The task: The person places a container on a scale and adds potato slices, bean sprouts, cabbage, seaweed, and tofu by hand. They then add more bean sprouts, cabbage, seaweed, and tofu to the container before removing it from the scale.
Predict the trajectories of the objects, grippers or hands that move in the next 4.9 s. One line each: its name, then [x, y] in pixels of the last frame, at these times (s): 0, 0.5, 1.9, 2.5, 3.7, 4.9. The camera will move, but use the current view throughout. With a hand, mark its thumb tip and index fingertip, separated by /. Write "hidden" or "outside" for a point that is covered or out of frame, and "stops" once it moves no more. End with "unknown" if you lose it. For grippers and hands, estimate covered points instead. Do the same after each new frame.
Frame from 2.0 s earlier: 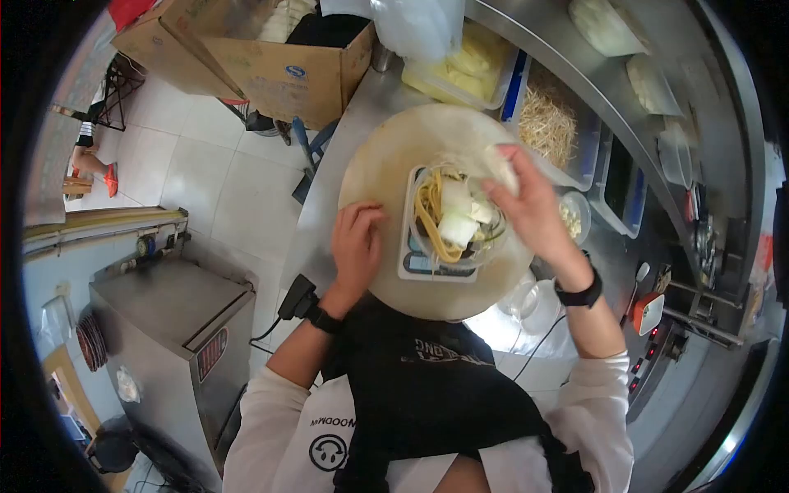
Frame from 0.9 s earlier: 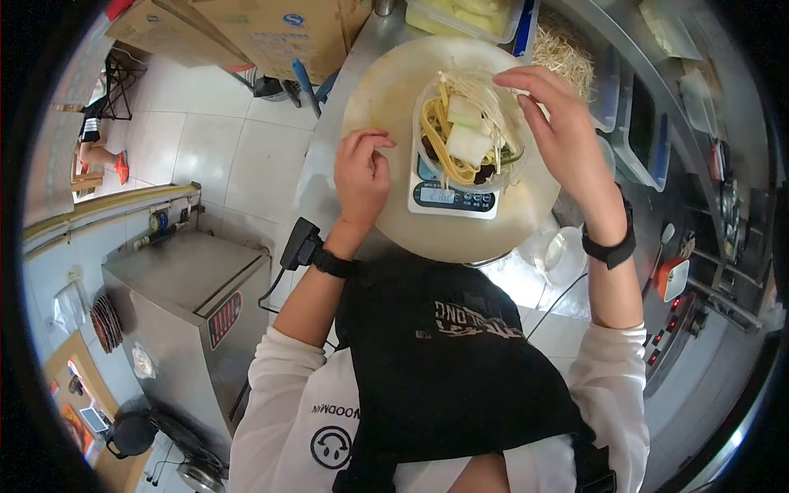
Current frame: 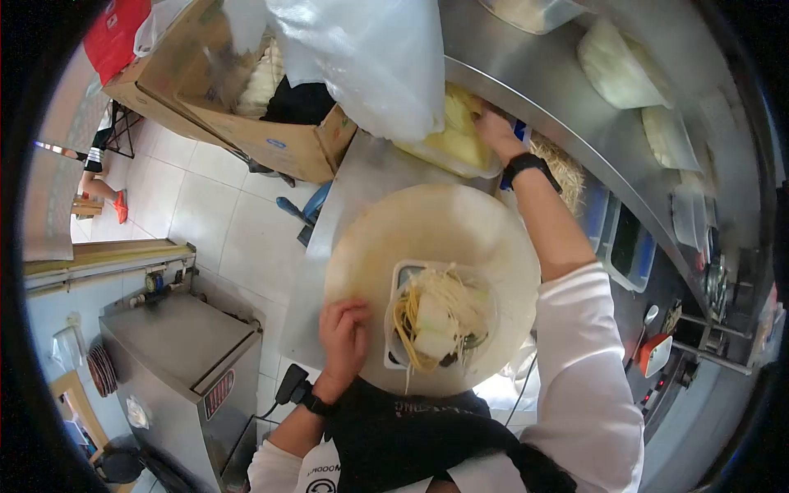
clear plastic bowl of mixed vegetables: [441, 318] [441, 318] [441, 318] [441, 318] [441, 318] [568, 340]
pale potato slice: hidden [483, 113] [465, 274] [465, 274] hidden hidden
handful of bean sprouts: hidden hidden [548, 183] [593, 180] [448, 329] hidden
left hand: [357, 323]/[364, 317] [357, 323]/[363, 315] [352, 320]/[362, 314] [352, 321]/[362, 313] [353, 349]/[356, 349] [361, 362]/[374, 354]
right hand: [470, 115]/[473, 101] [479, 111]/[485, 103] [534, 188]/[533, 172] [589, 184]/[586, 192] [547, 328]/[542, 319] [587, 356]/[585, 359]

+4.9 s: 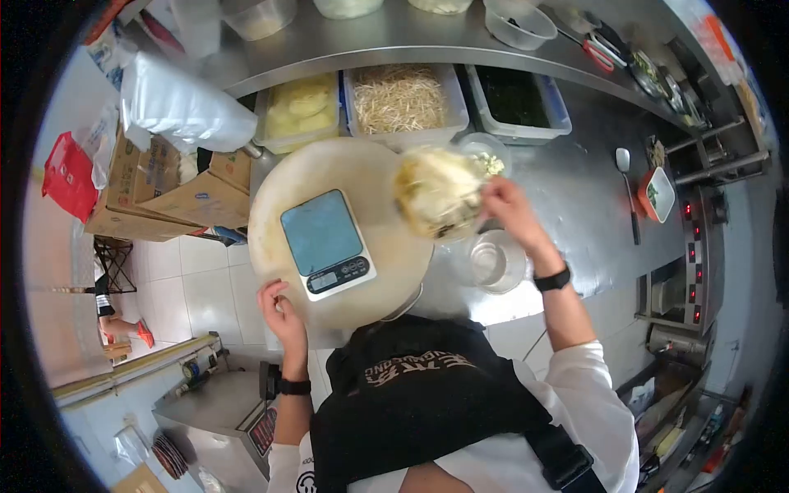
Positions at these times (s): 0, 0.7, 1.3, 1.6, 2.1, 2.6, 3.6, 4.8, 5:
clear plastic bowl of mixed vegetables: [440, 192] [552, 196] stops
clear round plastic container: [497, 260] [497, 260] [498, 264] [503, 245] [307, 228] stops
left hand: [282, 298]/[284, 285] [363, 314]/[373, 305] [344, 319]/[348, 296] [337, 318]/[337, 296] [263, 326]/[257, 314] [255, 311]/[258, 311] stops
right hand: [482, 196]/[483, 201] [532, 251]/[534, 259] [529, 264]/[525, 244] [538, 249]/[525, 227] [336, 227]/[334, 206] [388, 268]/[383, 265] [360, 283]/[333, 268] [332, 158]/[323, 153] [311, 115]/[304, 104]

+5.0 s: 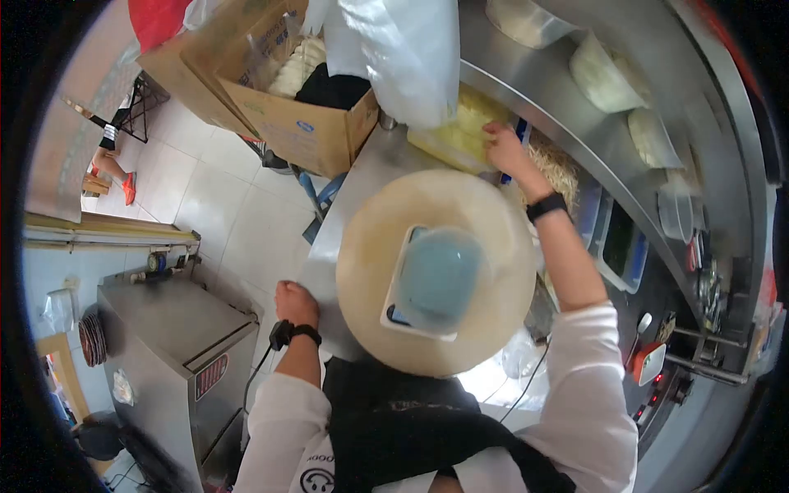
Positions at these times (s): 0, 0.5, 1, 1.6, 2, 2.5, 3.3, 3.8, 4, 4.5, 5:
handful of potato slices: hidden hidden [498, 116] [513, 227] [431, 272] stops
handful of bean sprouts: hidden hidden hidden hidden hidden hidden hidden [537, 197] [544, 194] [574, 197] [592, 212]
left hand: [291, 284]/[292, 286] [288, 285]/[291, 285] [288, 285]/[291, 285] [290, 283]/[292, 285] [292, 283]/[293, 285] [282, 279]/[277, 276] [289, 282]/[290, 282] stops
right hand: [484, 143]/[483, 126] [459, 111]/[465, 97] [501, 110]/[509, 107] [492, 246]/[488, 221] [518, 263]/[507, 242] [585, 361]/[586, 360] [569, 307]/[573, 300] [518, 219]/[530, 191] [535, 210]/[541, 187] [567, 204]/[570, 189] [587, 237]/[590, 200]

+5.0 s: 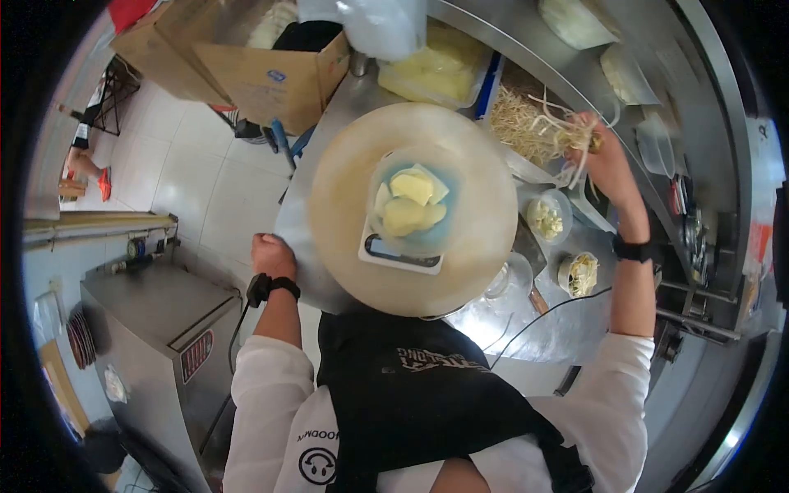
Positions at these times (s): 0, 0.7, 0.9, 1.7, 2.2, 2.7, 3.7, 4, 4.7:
handful of bean sprouts: [570, 133] [415, 202] stops
bunch of green seaweed strips: hidden hidden hidden hidden hidden [575, 190] [607, 186] [614, 188] [515, 155]
left hand: [265, 236]/[267, 239] [265, 235]/[266, 237] [265, 236]/[267, 238] [266, 239]/[265, 238] [439, 269]/[474, 247] [456, 252]/[465, 240] [388, 255]/[361, 229] [419, 244]/[422, 228] [408, 261]/[371, 215]
right hand: [566, 152]/[565, 118] [435, 224]/[405, 184] [438, 207]/[414, 175] [525, 172]/[528, 167] [589, 177]/[588, 170] [581, 189]/[583, 177] [625, 194]/[628, 184] [639, 194]/[639, 179] [585, 184]/[560, 158]

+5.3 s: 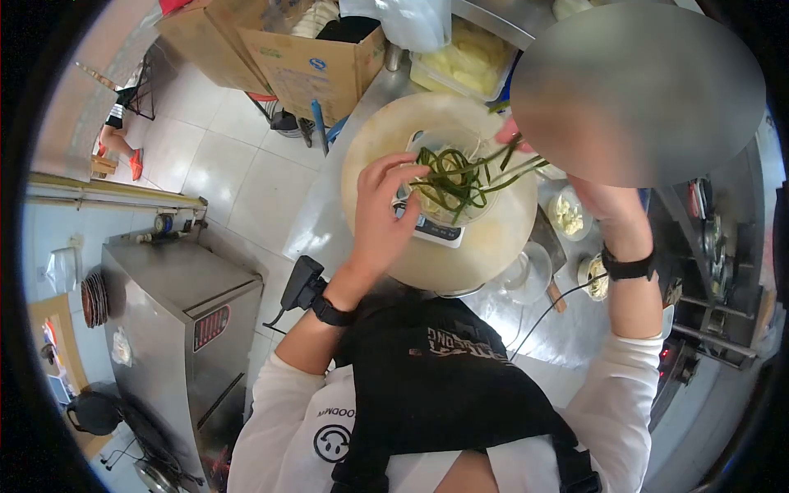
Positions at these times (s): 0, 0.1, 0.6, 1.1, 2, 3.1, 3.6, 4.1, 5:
handful of pale cabbage pieces: hidden hidden hidden hidden [555, 209] [586, 215] [508, 172] [464, 175] [464, 175]
left hand: [410, 195]/[418, 165] [420, 190]/[436, 176] [415, 214]/[431, 203] [498, 207]/[514, 197] [482, 230]/[497, 219] [467, 231]/[480, 213] [436, 236]/[454, 216] [422, 221]/[423, 205] [465, 220]/[472, 203]
right hand: [547, 122]/[516, 110] [609, 104]/[575, 90] [699, 183]/[691, 172] [559, 162]/[562, 147] [566, 224]/[570, 201] [601, 208]/[593, 200] [553, 169]/[530, 159] [664, 206]/[655, 196] [683, 137]/[681, 138]

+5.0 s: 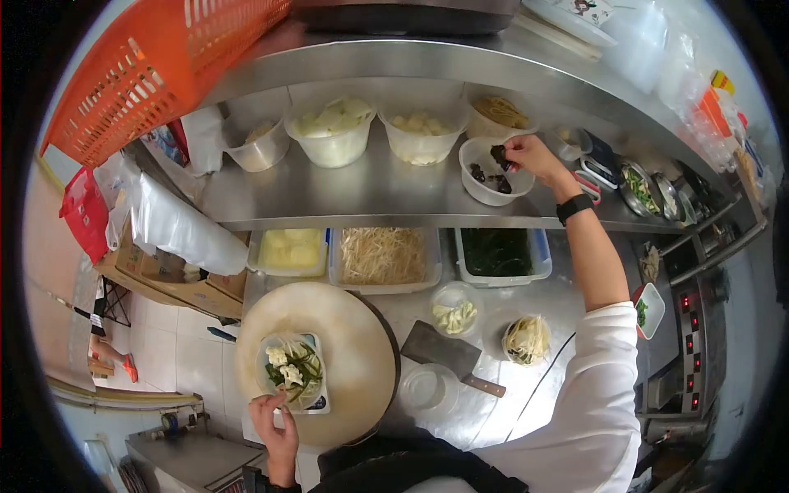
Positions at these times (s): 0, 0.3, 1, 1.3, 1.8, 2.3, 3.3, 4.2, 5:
black wood ear mushrooms: [502, 157] [440, 200] [273, 347] [273, 347] [289, 364] stops
bunch of yellow tofu skin strips: [501, 112] hidden hidden hidden hidden hidden [498, 112] [508, 113] [432, 186]
left hand: [283, 408]/[280, 396] [296, 412]/[297, 404] [256, 416]/[256, 407] [266, 388]/[263, 376] [283, 368]/[286, 358] [289, 374]/[287, 367] [294, 409]/[301, 403] [290, 411]/[293, 399] [279, 424]/[282, 415]
right hand: [504, 154]/[504, 157] [435, 201]/[435, 199] [280, 340]/[278, 330] [343, 302]/[342, 291] [307, 343]/[307, 337] [316, 348]/[316, 344] [509, 108]/[515, 102] [536, 100]/[543, 92] [457, 161]/[442, 156]

